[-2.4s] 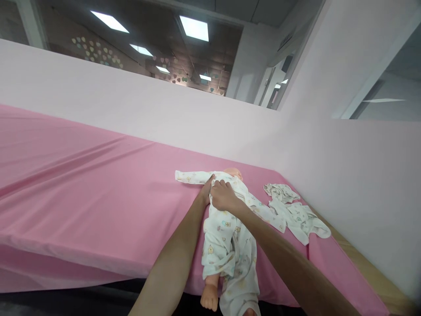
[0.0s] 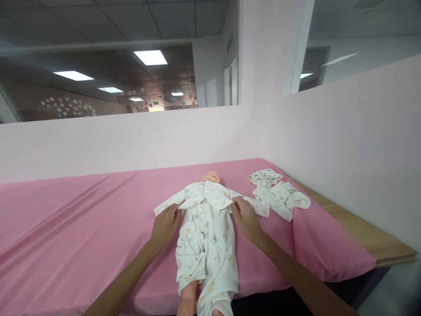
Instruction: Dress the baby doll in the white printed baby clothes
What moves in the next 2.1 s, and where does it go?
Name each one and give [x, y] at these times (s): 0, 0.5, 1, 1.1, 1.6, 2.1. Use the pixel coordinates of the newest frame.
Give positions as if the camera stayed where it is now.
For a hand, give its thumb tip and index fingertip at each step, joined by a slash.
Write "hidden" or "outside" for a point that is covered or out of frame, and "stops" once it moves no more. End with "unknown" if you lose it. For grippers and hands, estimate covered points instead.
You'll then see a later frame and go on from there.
white printed baby shirt: [207, 195] [208, 197] [208, 202] [206, 201] [203, 203] [203, 195]
left hand: [178, 211]/[179, 216] [185, 206]/[185, 208] [198, 223]/[199, 227] [197, 212]/[199, 218] [202, 189]/[205, 186] [204, 190]/[206, 188]
right hand: [233, 204]/[232, 207] [233, 211]/[230, 209] [211, 222]/[216, 229] [210, 210]/[213, 217] [210, 181]/[210, 182] [215, 182]/[214, 186]

